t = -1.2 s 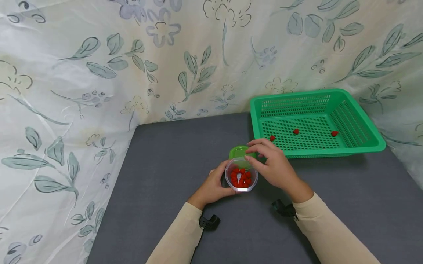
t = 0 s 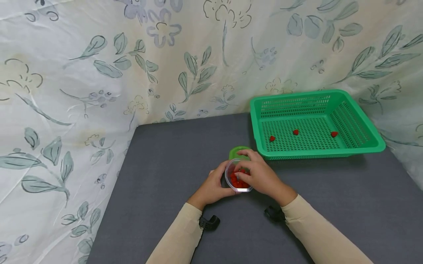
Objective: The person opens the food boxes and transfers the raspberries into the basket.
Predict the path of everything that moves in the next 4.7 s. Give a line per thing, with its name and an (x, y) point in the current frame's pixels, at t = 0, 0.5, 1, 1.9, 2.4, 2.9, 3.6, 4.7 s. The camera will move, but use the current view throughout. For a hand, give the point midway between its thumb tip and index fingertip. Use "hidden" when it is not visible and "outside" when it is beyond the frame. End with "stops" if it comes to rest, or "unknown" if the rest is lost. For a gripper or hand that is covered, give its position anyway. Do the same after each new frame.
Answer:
red raspberry: hidden hidden hidden hidden hidden (236, 180) (234, 175) (238, 161)
right hand: (237, 175) (237, 181) (238, 184) (239, 184) (240, 186) (240, 184) (238, 178) (244, 165)

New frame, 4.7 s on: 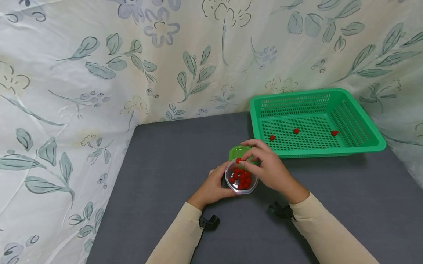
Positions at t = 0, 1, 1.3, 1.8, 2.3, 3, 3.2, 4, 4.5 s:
red raspberry: (238, 161) (256, 145) (263, 142) hidden hidden hidden hidden hidden hidden
right hand: (244, 164) (262, 148) (267, 145) (269, 144) (265, 147) (247, 161) (243, 164) (238, 173) (236, 177)

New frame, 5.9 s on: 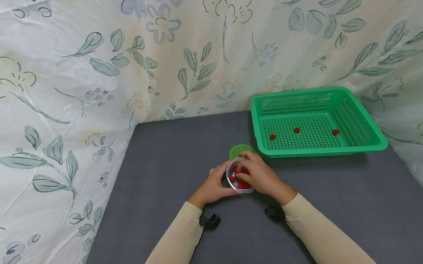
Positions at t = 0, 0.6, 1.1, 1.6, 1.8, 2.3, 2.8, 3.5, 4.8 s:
red raspberry: (236, 174) (235, 171) (236, 166) (239, 161) (241, 158) (253, 148) (263, 143) hidden hidden
right hand: (240, 176) (239, 174) (240, 170) (243, 166) (245, 163) (257, 152) (267, 146) (268, 145) (251, 159)

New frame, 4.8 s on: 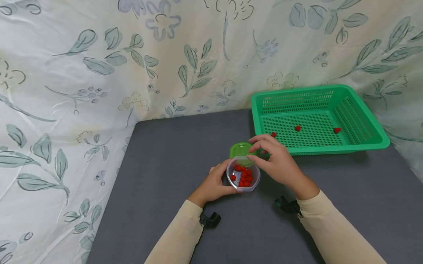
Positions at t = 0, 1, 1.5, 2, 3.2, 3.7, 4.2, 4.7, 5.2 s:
red raspberry: (233, 177) (233, 177) (233, 177) (233, 177) (234, 170) (235, 166) (238, 161) (241, 155) (248, 148)
right hand: (251, 157) (238, 172) (235, 176) (237, 179) (236, 173) (238, 168) (240, 165) (243, 159) (250, 152)

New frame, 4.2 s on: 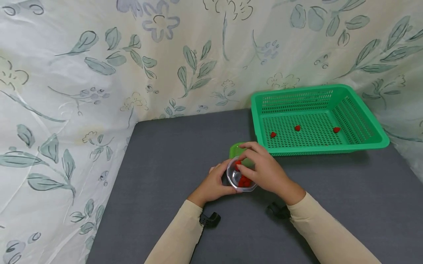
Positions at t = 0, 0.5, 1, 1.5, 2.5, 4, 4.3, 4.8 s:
red raspberry: (239, 162) (242, 156) (249, 149) (262, 141) hidden (280, 147) stops
right hand: (240, 166) (243, 160) (251, 152) (265, 144) (268, 141) (242, 161) (239, 167) (239, 170)

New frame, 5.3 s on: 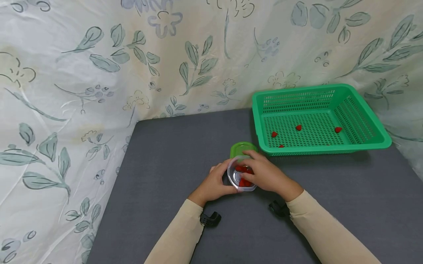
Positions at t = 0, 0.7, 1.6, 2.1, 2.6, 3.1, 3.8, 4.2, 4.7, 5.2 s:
red raspberry: (239, 168) (239, 168) (238, 171) (236, 168) (236, 164) (240, 159) (248, 150) (258, 143) (267, 139) hidden
right hand: (242, 171) (241, 171) (241, 173) (239, 170) (240, 168) (243, 164) (253, 153) (262, 146) (271, 143) (274, 143)

